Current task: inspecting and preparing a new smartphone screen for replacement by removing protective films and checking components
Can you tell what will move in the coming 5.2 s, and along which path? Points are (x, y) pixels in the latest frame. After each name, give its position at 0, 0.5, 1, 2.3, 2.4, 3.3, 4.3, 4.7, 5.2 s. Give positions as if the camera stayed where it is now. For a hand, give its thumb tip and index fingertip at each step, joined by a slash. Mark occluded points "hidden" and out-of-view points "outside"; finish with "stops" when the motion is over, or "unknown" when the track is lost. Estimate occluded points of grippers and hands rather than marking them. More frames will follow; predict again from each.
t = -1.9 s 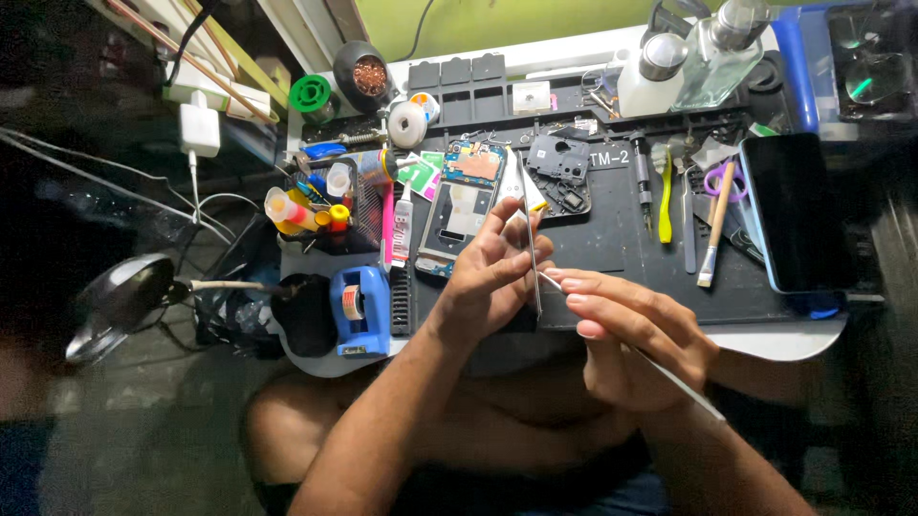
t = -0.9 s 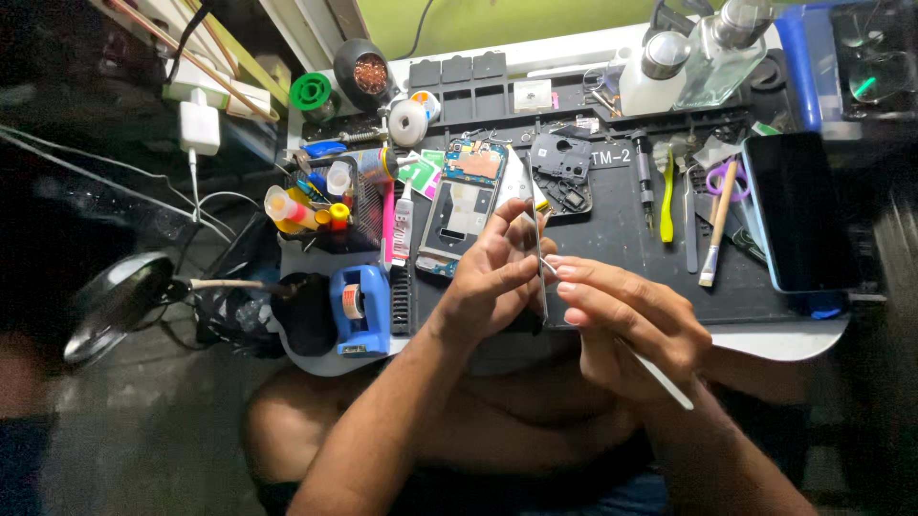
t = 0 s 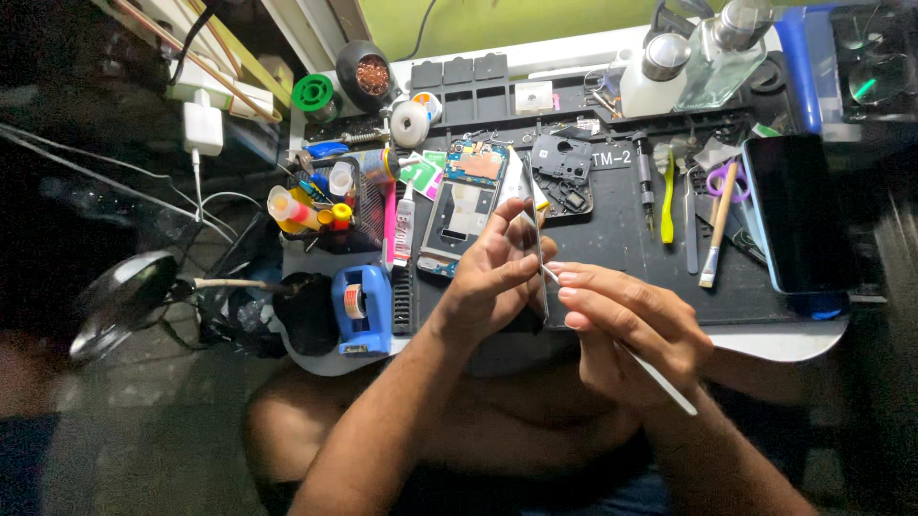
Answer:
flat metal pry tool: (620, 341) (622, 344) (621, 339) (624, 331) (625, 319) (620, 339) (618, 336) (618, 331) (633, 305)
left hand: (538, 266)/(524, 203) (535, 264)/(524, 201) (534, 267)/(528, 205) (533, 265)/(527, 205) (534, 271)/(531, 213) (532, 265)/(534, 209) stops
right hand: (572, 308)/(561, 299) (575, 312)/(561, 306) (575, 310)/(560, 300) (573, 299)/(562, 293) (578, 291)/(564, 280) (573, 306)/(562, 296) (575, 303)/(563, 290) (576, 295)/(561, 286) (589, 276)/(575, 262)

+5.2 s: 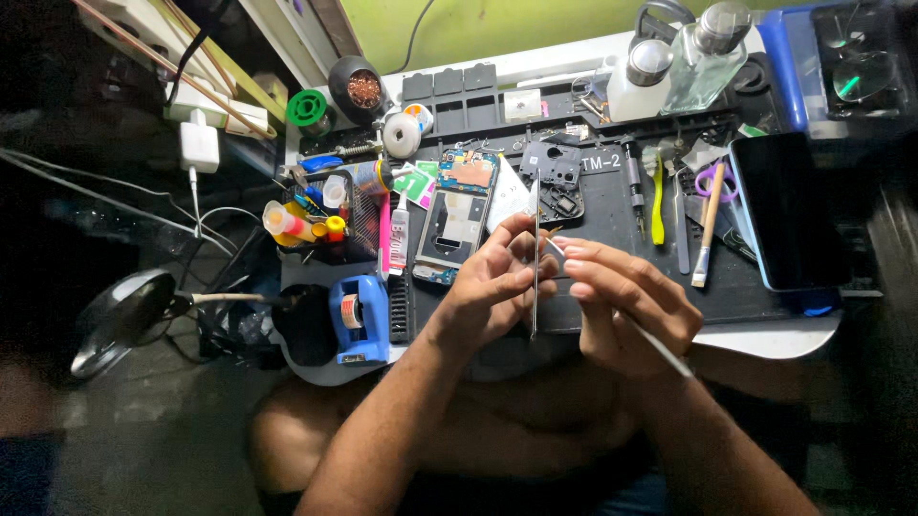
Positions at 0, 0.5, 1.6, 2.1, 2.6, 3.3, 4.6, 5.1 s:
replacement smartphone screen: (535, 255) (539, 260) (544, 258) (546, 259) (546, 259) (530, 258) (512, 257) (513, 257)
flat metal pry tool: (618, 308) (615, 246) (618, 240) (616, 251) (615, 253) (609, 269) (589, 308) (598, 305)
left hand: (530, 276)/(530, 220) (545, 293)/(527, 224) (558, 288)/(530, 225) (562, 291)/(535, 224) (566, 292)/(534, 224) (535, 277)/(516, 219) (504, 274)/(508, 216) (506, 278)/(510, 215)
right hand: (575, 280)/(561, 268) (589, 244)/(571, 241) (584, 247)/(587, 237) (579, 258)/(584, 234) (578, 266)/(581, 240) (585, 281)/(570, 248) (563, 328)/(531, 287) (566, 332)/(546, 278)

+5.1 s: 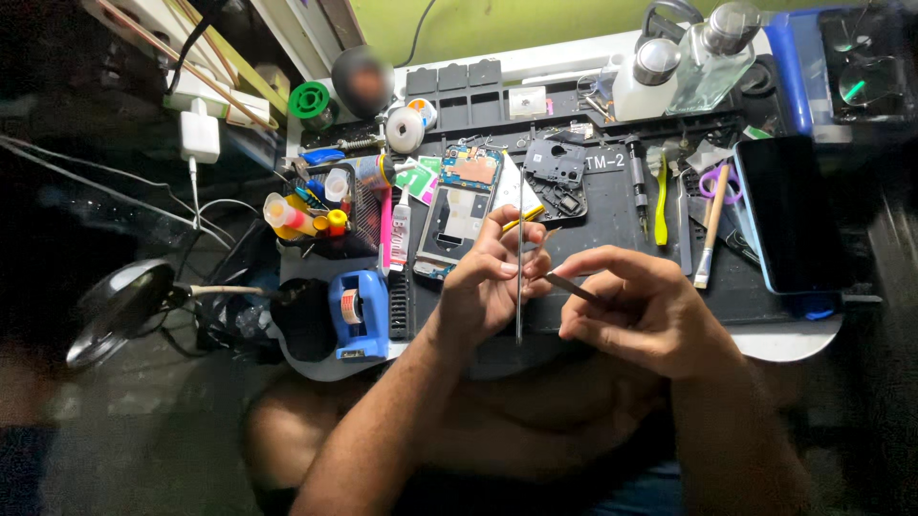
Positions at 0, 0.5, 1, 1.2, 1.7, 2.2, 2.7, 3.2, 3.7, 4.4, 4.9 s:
replacement smartphone screen: (519, 255) (519, 255) (518, 255) (520, 255) (517, 255) (516, 255) (510, 268) (537, 278) (609, 169) (517, 203) (494, 208)
flat metal pry tool: (605, 304) (602, 301) (603, 301) (605, 308) (598, 312) (595, 306) (601, 288) (636, 216) (709, 208) (603, 236) (633, 223)
left hand: (512, 276)/(517, 212) (512, 275)/(514, 213) (512, 275)/(514, 213) (511, 275)/(513, 213) (511, 266)/(517, 213) (508, 258)/(519, 213) (502, 233)/(567, 241) (533, 253)/(592, 239) (537, 233)/(585, 233) (546, 221)/(516, 192) (529, 238)/(487, 200)
right hand: (573, 331)/(553, 276) (577, 317)/(558, 274) (564, 335)/(550, 274) (566, 344)/(553, 291) (562, 347)/(547, 314) (559, 338)/(544, 309) (567, 308)/(553, 292) (616, 219)/(615, 203) (685, 186)/(673, 199) (577, 240)/(570, 234) (614, 232)/(608, 236)

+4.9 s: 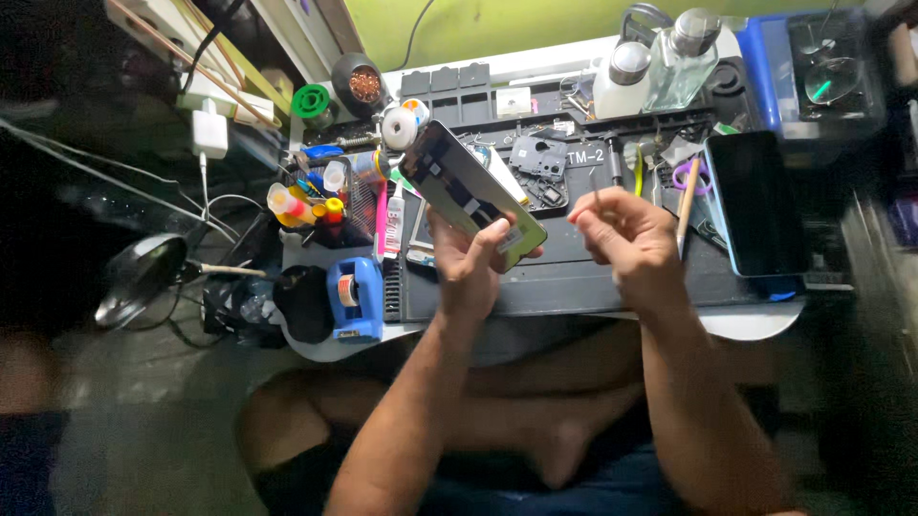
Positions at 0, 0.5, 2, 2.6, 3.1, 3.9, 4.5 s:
replacement smartphone screen: (472, 195) (432, 191) (470, 191) (486, 201) (478, 212) stops
flat metal pry tool: (598, 208) (542, 274) (546, 301) (642, 216) (623, 224) (620, 239) (603, 251)
left hand: (503, 222)/(466, 188) (464, 226)/(410, 180) (516, 227)/(461, 185) (524, 232)/(503, 210) (511, 227)/(508, 215) (511, 229)/(510, 217) (511, 226)/(518, 221)
right hand: (581, 217)/(576, 220) (545, 287)/(518, 272) (526, 320)/(508, 310) (655, 214)/(594, 215) (582, 223)/(578, 219) (576, 227)/(563, 230) (552, 234)/(541, 235)

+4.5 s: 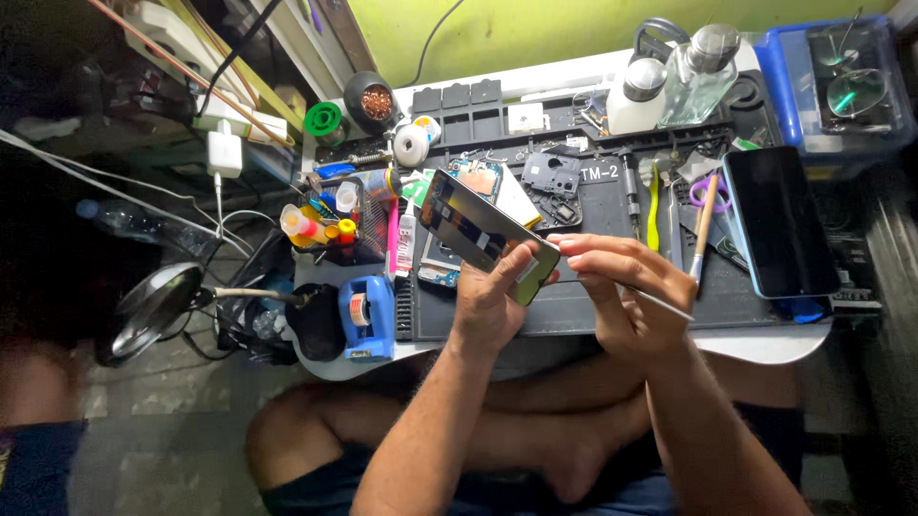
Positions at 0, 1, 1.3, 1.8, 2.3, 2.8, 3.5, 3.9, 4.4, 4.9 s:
replacement smartphone screen: (488, 235) (492, 238) (501, 241) (512, 241) (517, 241) (521, 242) (531, 247) (548, 257) (551, 261) (553, 262)
flat metal pry tool: (624, 284) (629, 288) (630, 289) (606, 292) (602, 288) (604, 290) (598, 275) (614, 265) stops
left hand: (526, 250)/(534, 244) (542, 257)/(536, 243) (551, 265)/(547, 248) (554, 277)/(555, 258) (560, 282)/(562, 250) (557, 279)/(559, 254) (568, 290)/(570, 257) (584, 316)/(585, 269) (589, 318)/(594, 285) (587, 313)/(587, 290)
right hand: (570, 265)/(558, 265) (577, 268)/(569, 267) (575, 269)/(570, 264) (565, 271)/(557, 261) (565, 264)/(558, 254) (568, 266)/(560, 257) (570, 253)/(559, 238) (586, 240)/(577, 222) stops

